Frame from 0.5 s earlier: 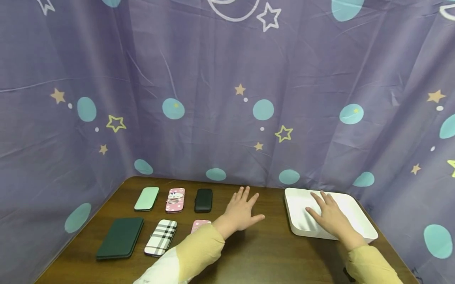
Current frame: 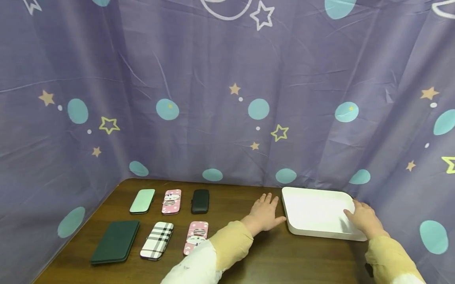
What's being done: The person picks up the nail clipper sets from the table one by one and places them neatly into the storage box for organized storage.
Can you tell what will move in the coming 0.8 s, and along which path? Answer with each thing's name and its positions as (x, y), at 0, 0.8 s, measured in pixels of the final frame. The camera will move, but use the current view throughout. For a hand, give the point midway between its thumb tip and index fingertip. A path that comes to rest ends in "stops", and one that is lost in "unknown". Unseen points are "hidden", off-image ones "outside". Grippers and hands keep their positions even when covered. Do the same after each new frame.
left hand: (276, 207) (284, 215)
right hand: (344, 205) (357, 219)

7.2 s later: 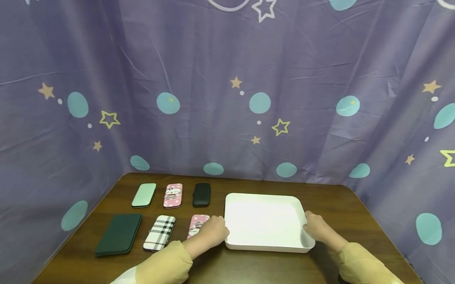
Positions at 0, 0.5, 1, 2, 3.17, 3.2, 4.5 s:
left hand: (218, 232) (215, 233) (212, 234) (212, 233) (203, 222) (202, 222) (197, 229)
right hand: (300, 222) (297, 222) (295, 221) (290, 210) (288, 206) (288, 207) (292, 209)

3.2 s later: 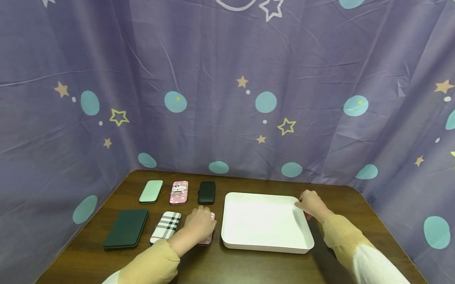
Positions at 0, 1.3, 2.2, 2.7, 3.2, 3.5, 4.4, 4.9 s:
pink cartoon nail clipper case: (205, 235) (205, 226) (206, 223) (207, 223) (209, 216) (212, 212) (233, 199) (251, 200)
left hand: (207, 219) (202, 226) (197, 221) (195, 221) (198, 215) (201, 211) (223, 198) (240, 198)

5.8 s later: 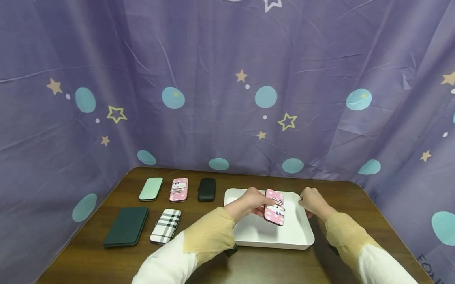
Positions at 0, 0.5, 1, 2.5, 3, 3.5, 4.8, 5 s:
pink cartoon nail clipper case: (274, 207) (286, 210) (288, 214) (292, 220) (291, 223) stops
left hand: (268, 204) (278, 207) (279, 209) (283, 216) (282, 220) (279, 221) (271, 223) (267, 224)
right hand: (296, 205) (296, 204) (296, 204) (287, 198) stops

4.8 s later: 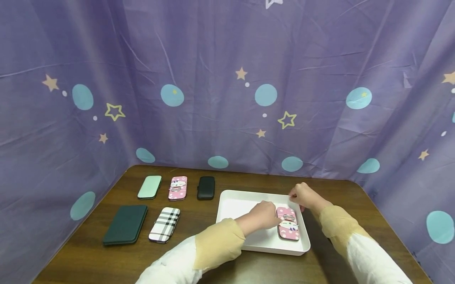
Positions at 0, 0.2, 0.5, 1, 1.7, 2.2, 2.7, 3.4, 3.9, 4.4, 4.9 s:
left hand: (271, 222) (267, 222) (259, 222) (242, 217) (214, 214) (184, 203) (164, 203) (162, 209) stops

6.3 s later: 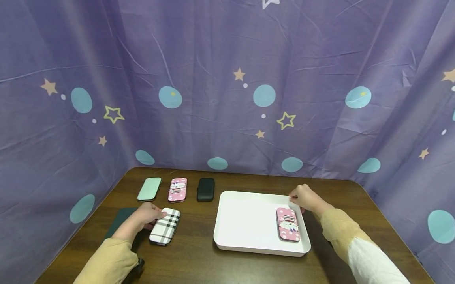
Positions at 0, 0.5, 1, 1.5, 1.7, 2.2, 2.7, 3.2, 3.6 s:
white plaid nail clipper case: (165, 226) (168, 223) (173, 216) (181, 209) (185, 207) (195, 205) (208, 200) (218, 199) (228, 198)
left hand: (158, 215) (161, 213) (166, 207) (174, 198) (178, 196) (188, 193) (199, 189) (210, 188) (220, 186)

